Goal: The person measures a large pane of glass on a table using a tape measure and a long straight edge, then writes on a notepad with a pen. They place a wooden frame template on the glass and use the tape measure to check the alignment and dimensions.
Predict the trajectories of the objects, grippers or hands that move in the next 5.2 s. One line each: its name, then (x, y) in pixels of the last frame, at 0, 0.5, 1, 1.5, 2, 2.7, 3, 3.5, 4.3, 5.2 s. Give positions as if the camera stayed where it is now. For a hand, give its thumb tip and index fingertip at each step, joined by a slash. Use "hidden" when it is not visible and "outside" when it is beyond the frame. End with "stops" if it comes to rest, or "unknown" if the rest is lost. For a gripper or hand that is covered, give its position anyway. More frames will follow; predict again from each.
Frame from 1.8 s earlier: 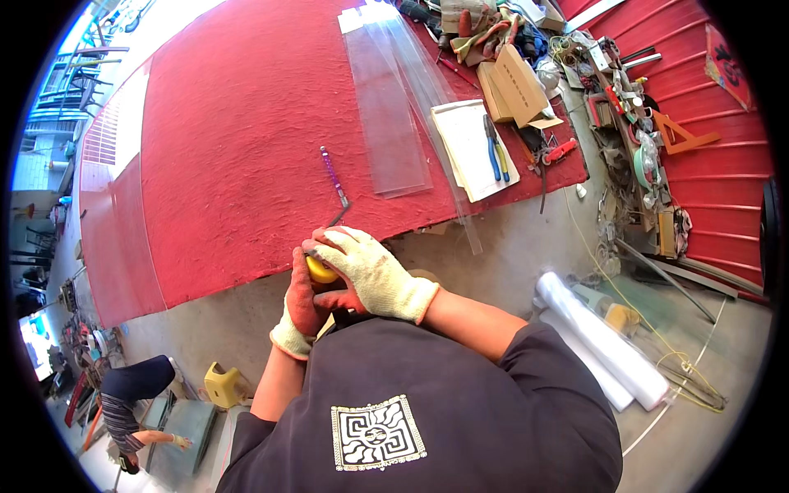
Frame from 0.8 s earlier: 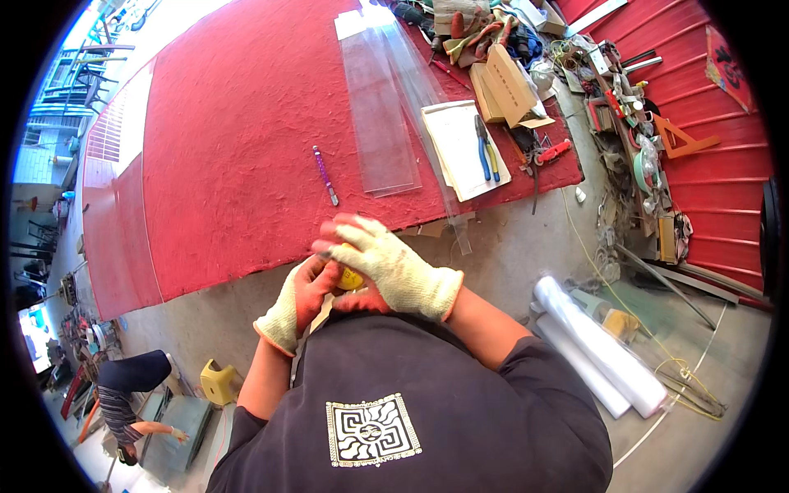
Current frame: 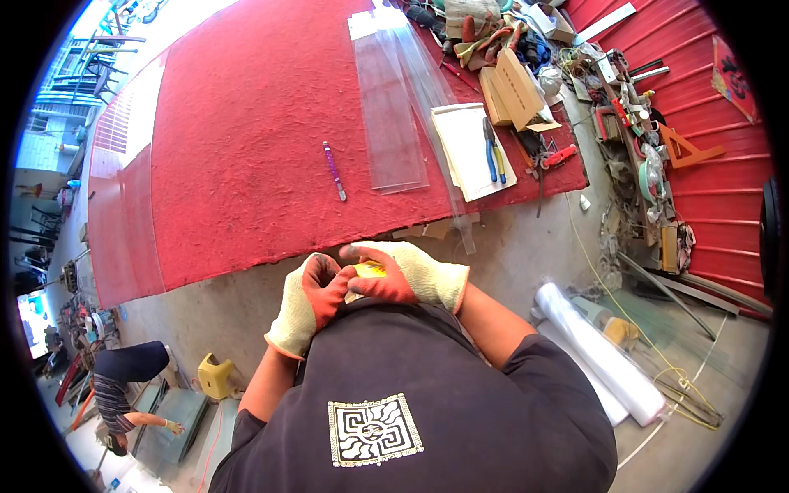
yellow tape measure: (367, 270) (441, 283) (395, 268) (412, 258) (352, 252) (263, 238) (256, 233) (260, 216) (257, 217) (240, 221)
left hand: (347, 268)/(339, 275) (94, 241)/(99, 222) (314, 242)/(327, 240) (178, 255)/(181, 252) (167, 274)/(171, 270) (171, 287)/(171, 296) (172, 285)/(172, 295) (176, 284)/(177, 296) (175, 286)/(176, 295) (222, 258)/(203, 242)
right hand: (353, 284)/(349, 253) (430, 290)/(427, 288) (385, 270)/(387, 272) (398, 255)/(402, 254) (332, 248)/(342, 252) (246, 233)/(256, 235) (240, 227)/(250, 228) (247, 210)/(261, 206) (243, 214)/(257, 215) (234, 221)/(246, 214)

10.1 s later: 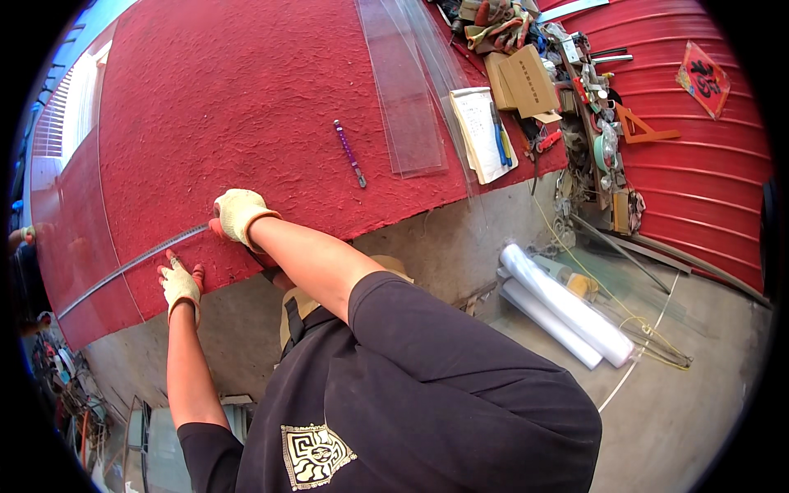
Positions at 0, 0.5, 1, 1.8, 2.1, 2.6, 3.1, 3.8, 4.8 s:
yellow tape measure: (221, 223) (221, 223) (221, 223) (229, 225) (232, 224) (243, 221) (241, 222) (238, 224) (271, 204)
right hand: (216, 227)/(223, 216) (216, 227)/(223, 216) (216, 227)/(224, 215) (216, 227)/(224, 213) (217, 226)/(226, 213) (221, 216)/(232, 205) (220, 218)/(230, 203) (217, 219)/(226, 205) (246, 195)/(258, 193)

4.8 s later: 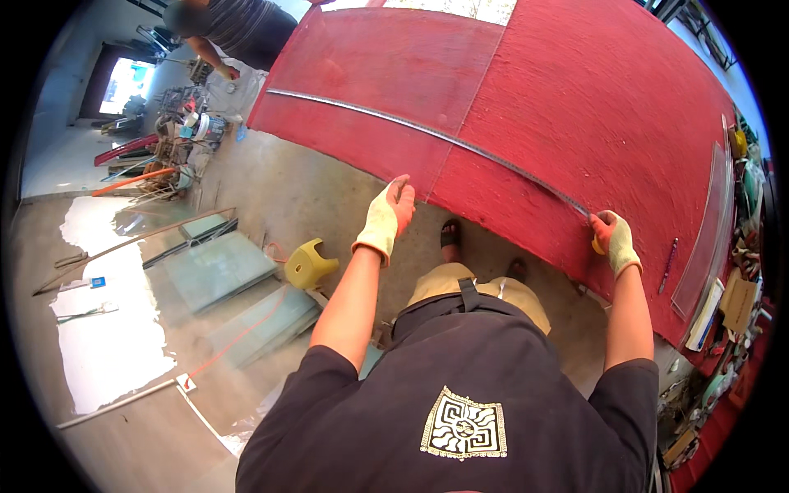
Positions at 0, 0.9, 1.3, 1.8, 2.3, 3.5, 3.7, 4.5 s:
yellow tape measure: (599, 239) (605, 247) (605, 247) (603, 246) (602, 246) (568, 301) (571, 307) (523, 291)
left hand: (410, 189)/(406, 180) (421, 165)/(421, 162) (416, 173)/(421, 168) (412, 169)/(418, 166) (417, 162)/(421, 162) (368, 176)/(390, 170) (360, 186)/(374, 180) (534, 256)/(542, 266)
right hand: (592, 216)/(594, 222) (601, 226)/(603, 233) (600, 228)/(601, 234) (599, 224)/(600, 230) (598, 222)/(602, 229) (552, 278)/(549, 278) (555, 285)/(552, 285) (545, 296)/(527, 284)

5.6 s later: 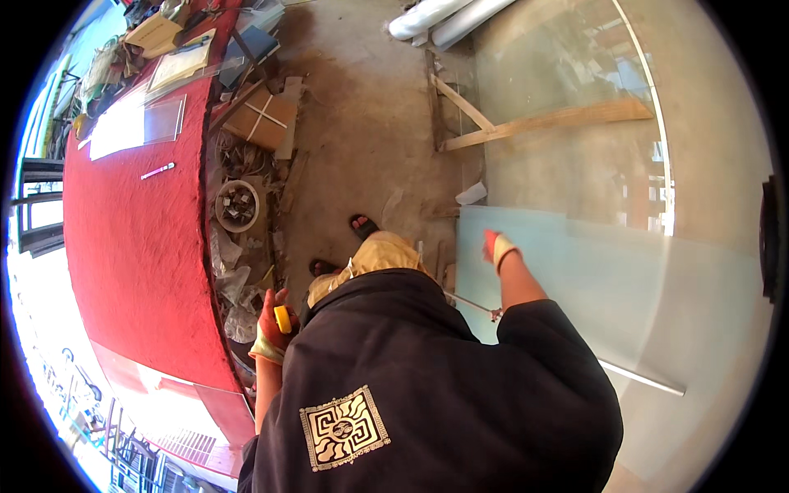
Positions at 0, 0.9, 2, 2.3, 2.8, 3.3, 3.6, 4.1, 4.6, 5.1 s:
yellow tape measure: (284, 319) (318, 344) (184, 284) (178, 284) (173, 294) stops
left hand: (264, 292)/(283, 290) (316, 329)/(316, 331) (172, 267)/(167, 269) (171, 272)/(162, 272) (211, 259)/(203, 248) (295, 285)/(292, 276) (296, 295)/(293, 284) (271, 313)/(268, 307) (302, 303)/(298, 299) (309, 385)/(308, 384)
right hand: (483, 231)/(481, 240) (567, 131)/(562, 143) (446, 263)/(448, 266) (417, 292)/(419, 293) (221, 301)/(210, 297) (293, 489)/(272, 478) (278, 475)/(256, 462) (258, 465)/(230, 453) (296, 410)/(282, 397) (548, 327)/(546, 317)

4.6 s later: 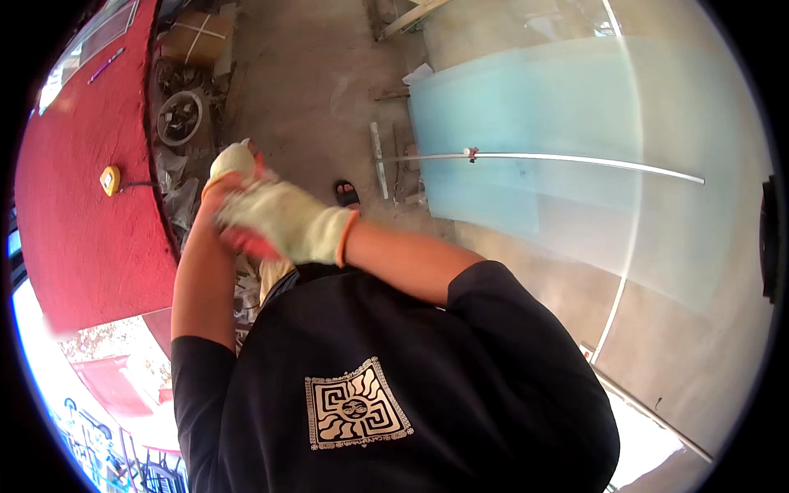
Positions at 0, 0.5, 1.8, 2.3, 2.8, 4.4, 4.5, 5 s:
long metal T-shaped straight edge glass cutter: (518, 155) (518, 155) (184, 233) (174, 221) (167, 271) (72, 224) (72, 225) (69, 255)
left hand: (254, 162)/(250, 162) (280, 289)/(280, 291) (274, 275)/(263, 274) (274, 292)/(270, 290) (304, 314)/(302, 321) (191, 252)/(195, 254) (189, 251)/(195, 253) (185, 278)/(188, 279)
right hand: (249, 245)/(228, 222) (531, 159)/(525, 156) (155, 224)/(201, 212) unknown

